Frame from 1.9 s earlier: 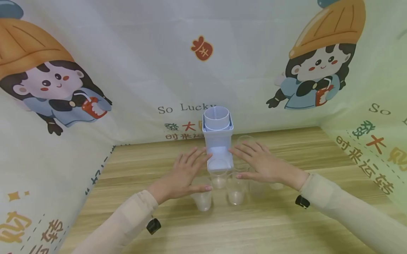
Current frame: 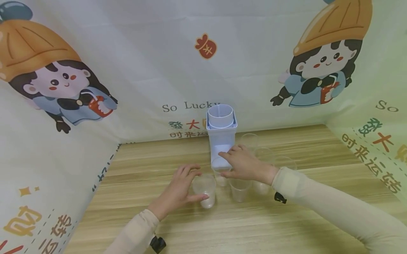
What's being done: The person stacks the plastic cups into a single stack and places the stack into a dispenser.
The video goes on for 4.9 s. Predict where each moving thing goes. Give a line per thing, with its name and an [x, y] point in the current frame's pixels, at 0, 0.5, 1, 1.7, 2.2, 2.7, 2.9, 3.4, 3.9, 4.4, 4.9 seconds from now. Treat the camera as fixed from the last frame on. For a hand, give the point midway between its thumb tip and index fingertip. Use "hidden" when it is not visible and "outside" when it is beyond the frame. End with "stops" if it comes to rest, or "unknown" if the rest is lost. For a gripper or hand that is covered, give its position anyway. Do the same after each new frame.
clear plastic cup: [222, 174] [221, 166] [219, 157] [206, 167] [204, 179] [205, 185] [205, 186] [205, 187] hidden hidden hidden
right hand: [215, 161] [215, 154] [212, 146] [200, 157] [199, 165] [198, 174] [198, 176] [199, 176] [205, 168] [221, 165] [233, 176]

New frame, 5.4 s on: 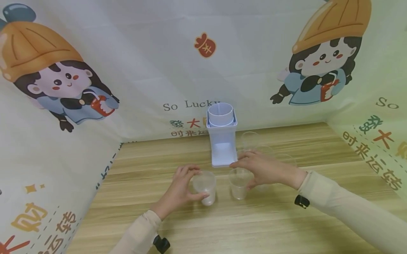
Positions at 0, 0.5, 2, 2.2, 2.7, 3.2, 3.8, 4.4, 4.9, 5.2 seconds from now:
clear plastic cup: [206, 188] [207, 188] [211, 186] [212, 186] [213, 187] [213, 186] [214, 184] [214, 183] stops
clear plastic cup: [240, 183] [239, 185] [209, 166] [209, 170] [211, 177] [212, 180] hidden hidden hidden hidden
clear plastic cup: hidden hidden hidden hidden hidden hidden [244, 165] [245, 163] [242, 160] [237, 157]
left hand: [201, 180] [202, 179] [207, 176] [207, 177] [207, 176] [207, 175] [207, 175] [207, 175] [208, 174] [209, 172]
right hand: [232, 174] [230, 175] [203, 156] [203, 159] [204, 167] [204, 169] [221, 152] [233, 152] [231, 150] [227, 149]

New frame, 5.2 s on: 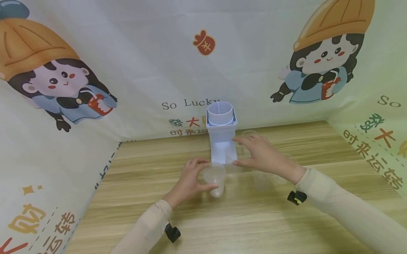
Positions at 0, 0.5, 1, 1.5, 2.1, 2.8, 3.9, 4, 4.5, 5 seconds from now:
clear plastic cup: [237, 157] [233, 149] [220, 157] [218, 168] [218, 172] hidden hidden hidden hidden hidden
right hand: [226, 149] [221, 139] [210, 145] [209, 158] [209, 162] [220, 157] [251, 162] stops

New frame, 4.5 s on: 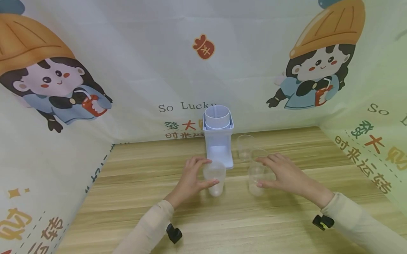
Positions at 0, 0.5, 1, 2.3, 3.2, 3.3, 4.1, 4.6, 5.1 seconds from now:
clear plastic cup: [258, 179] [257, 179] [255, 177] [242, 161] [234, 147] [231, 147] [220, 154] [218, 161] [217, 167]
right hand: [248, 168] [248, 168] [245, 165] [231, 151] [223, 141] [220, 141] [210, 146] [209, 153] [209, 158]

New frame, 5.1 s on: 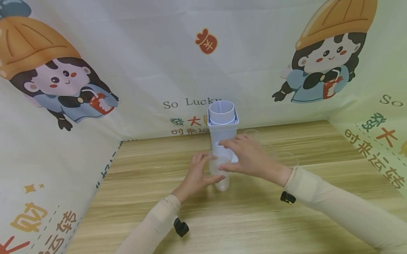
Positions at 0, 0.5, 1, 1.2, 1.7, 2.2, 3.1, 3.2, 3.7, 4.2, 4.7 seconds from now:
right hand: [213, 154] [213, 157] [212, 159] [213, 159] [213, 159] [213, 159] [225, 154] [228, 152] [241, 146] [253, 143] [253, 146]

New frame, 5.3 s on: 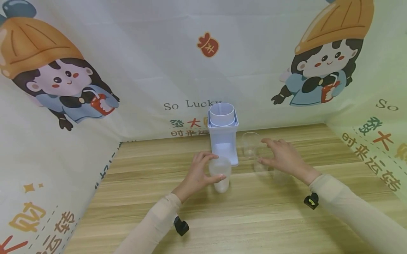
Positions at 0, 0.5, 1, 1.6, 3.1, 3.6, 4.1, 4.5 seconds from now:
clear plastic cup: [263, 161] [261, 163] [256, 167] [246, 171] [245, 155] [245, 151] [241, 148] [229, 150]
right hand: [252, 148] [249, 151] [243, 155] [234, 158] [232, 145] [233, 140] [229, 138] [221, 141]

